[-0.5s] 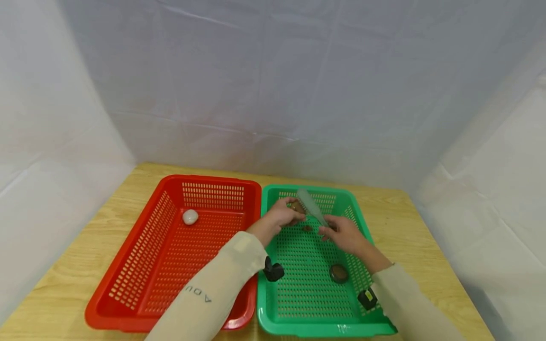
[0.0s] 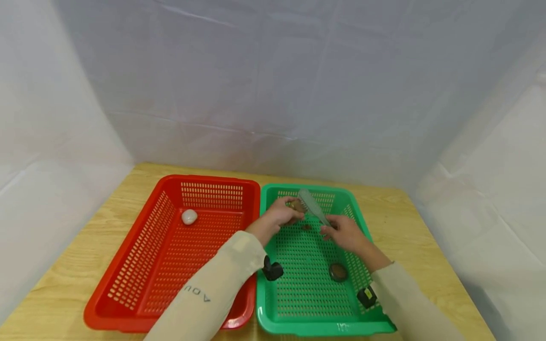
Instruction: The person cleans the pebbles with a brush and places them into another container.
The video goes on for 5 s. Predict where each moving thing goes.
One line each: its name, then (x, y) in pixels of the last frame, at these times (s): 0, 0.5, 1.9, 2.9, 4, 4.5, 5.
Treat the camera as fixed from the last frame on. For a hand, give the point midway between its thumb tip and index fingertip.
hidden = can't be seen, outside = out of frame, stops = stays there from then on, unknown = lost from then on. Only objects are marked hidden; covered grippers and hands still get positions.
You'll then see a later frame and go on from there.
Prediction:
pale green cleaning brush: (316, 210) (322, 208) (316, 210) (319, 203) (318, 209) (322, 201) (317, 203)

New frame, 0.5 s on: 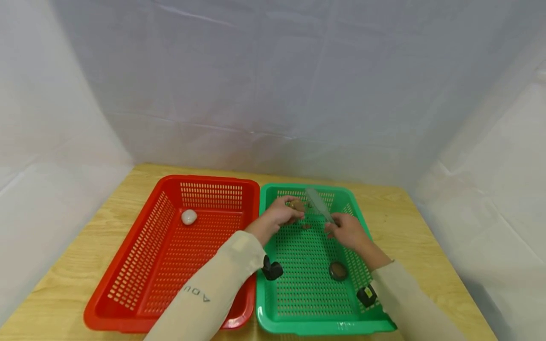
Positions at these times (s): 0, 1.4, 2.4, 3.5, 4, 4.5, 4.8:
pale green cleaning brush: (322, 207) (316, 209) (318, 203) (318, 208) (322, 201) (316, 202) (310, 210)

